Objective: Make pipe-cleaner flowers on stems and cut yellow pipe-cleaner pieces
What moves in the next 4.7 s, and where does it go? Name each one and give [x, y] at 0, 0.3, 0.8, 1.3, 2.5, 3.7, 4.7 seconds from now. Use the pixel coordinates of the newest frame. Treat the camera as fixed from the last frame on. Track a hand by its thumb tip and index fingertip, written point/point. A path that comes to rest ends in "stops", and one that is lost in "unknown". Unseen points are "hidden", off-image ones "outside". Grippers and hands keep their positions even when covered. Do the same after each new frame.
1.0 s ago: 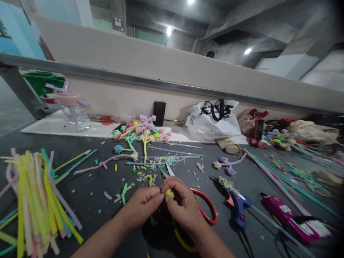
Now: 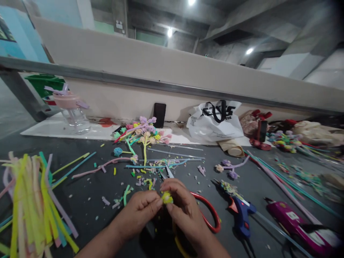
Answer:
small yellow pipe-cleaner flower: [167, 198] [148, 175] [151, 181] [165, 198] [168, 200] [167, 197] [143, 135]
mint-green pipe-cleaner stem: [126, 195] [126, 195] [126, 195] [126, 195] [126, 195] [126, 195] [148, 195]
left hand: [163, 200]/[154, 214] [147, 179]/[145, 191] [151, 184]/[148, 197] [163, 200]/[152, 213] [159, 208]/[160, 211] [159, 209]/[160, 213] [140, 147]/[140, 157]
right hand: [168, 204]/[163, 193] [173, 189]/[171, 178] [169, 195]/[167, 181] [164, 206]/[160, 194] [164, 205]/[164, 200] [165, 204]/[163, 198] [154, 203]/[147, 210]

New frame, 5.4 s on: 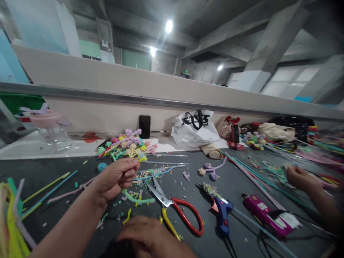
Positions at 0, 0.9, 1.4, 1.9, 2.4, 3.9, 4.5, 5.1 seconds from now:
small yellow pipe-cleaner flower: [142, 159] [156, 170] [165, 193] [166, 195] [169, 193] hidden [160, 195] [152, 211]
mint-green pipe-cleaner stem: [137, 201] [137, 201] [147, 199] [157, 197] hidden hidden [141, 206] [125, 236]
left hand: [140, 162]/[136, 170] [154, 173]/[151, 184] [161, 195]/[155, 208] [159, 198]/[155, 205] [162, 196]/[154, 208] [156, 199]/[154, 207] [163, 195]/[151, 208] [150, 216]/[144, 229]
right hand: [134, 243]/[111, 241] [143, 236]/[124, 236] [163, 197]/[162, 186] [162, 193]/[166, 194] [165, 192]/[168, 192] [159, 197]/[160, 192] [159, 197]/[159, 193] [152, 214]/[148, 213]

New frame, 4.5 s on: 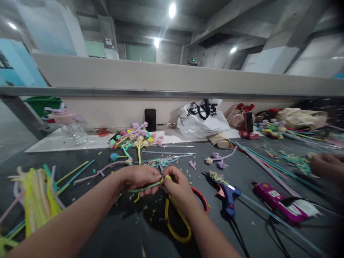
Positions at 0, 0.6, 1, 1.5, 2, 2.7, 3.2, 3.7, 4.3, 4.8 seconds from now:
small yellow pipe-cleaner flower: [166, 179] [158, 192] [158, 191] [153, 195] [155, 190] [152, 187] [151, 190] [153, 188] [138, 177] [147, 184]
mint-green pipe-cleaner stem: [148, 187] [135, 209] [138, 208] [142, 207] [140, 209] [86, 220] [88, 215] hidden hidden [82, 228]
left hand: [167, 178]/[157, 190] [156, 195]/[151, 206] [154, 193]/[149, 205] [149, 195]/[149, 206] [153, 194]/[152, 205] [149, 197]/[151, 206] [150, 190]/[147, 202] [150, 188]/[148, 200] [140, 180]/[138, 191] [143, 189]/[138, 200]
right hand: [164, 181]/[164, 177] [158, 195]/[154, 193] [155, 195]/[153, 193] [151, 199]/[153, 193] [153, 196]/[154, 189] [152, 193]/[150, 183] [152, 194]/[150, 191] [153, 193]/[149, 188] [158, 189]/[153, 172] [149, 191]/[145, 178]

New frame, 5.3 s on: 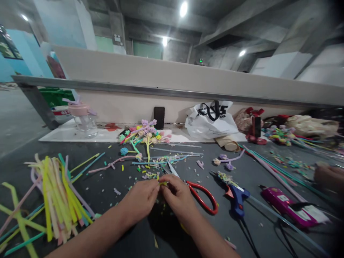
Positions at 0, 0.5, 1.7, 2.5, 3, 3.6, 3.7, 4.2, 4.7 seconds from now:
small yellow pipe-cleaner flower: [163, 183] hidden hidden [211, 196] [262, 227] [186, 192] [180, 191] [172, 199] [170, 209]
mint-green pipe-cleaner stem: [97, 216] hidden hidden [167, 193] [215, 204] [152, 177] [144, 181] [146, 170] [150, 162]
left hand: [157, 187]/[156, 197] [157, 187]/[156, 198] [163, 191]/[164, 197] [160, 201]/[165, 194] [226, 223]/[220, 212] [191, 197]/[188, 195] [184, 195]/[182, 194] [172, 192]/[173, 191] [170, 198]/[173, 196]
right hand: [165, 188]/[158, 182] [165, 192]/[161, 190] [167, 191]/[168, 185] [219, 198]/[220, 193] [272, 230]/[270, 228] [186, 193]/[190, 193] [182, 192]/[186, 190] [177, 197]/[178, 189] [175, 205]/[170, 201]

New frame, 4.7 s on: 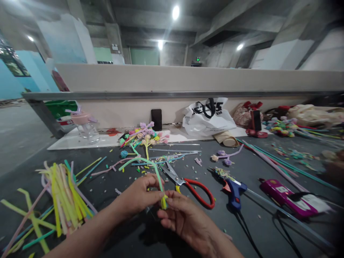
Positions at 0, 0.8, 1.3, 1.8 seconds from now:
small yellow pipe-cleaner flower: [164, 203] [165, 198] [162, 196] [160, 196]
mint-green pipe-cleaner stem: [145, 161] [156, 159] [157, 158] [160, 162]
right hand: [168, 199]/[165, 196] [169, 197]/[168, 192] [165, 197]/[166, 193] [170, 210]/[173, 202]

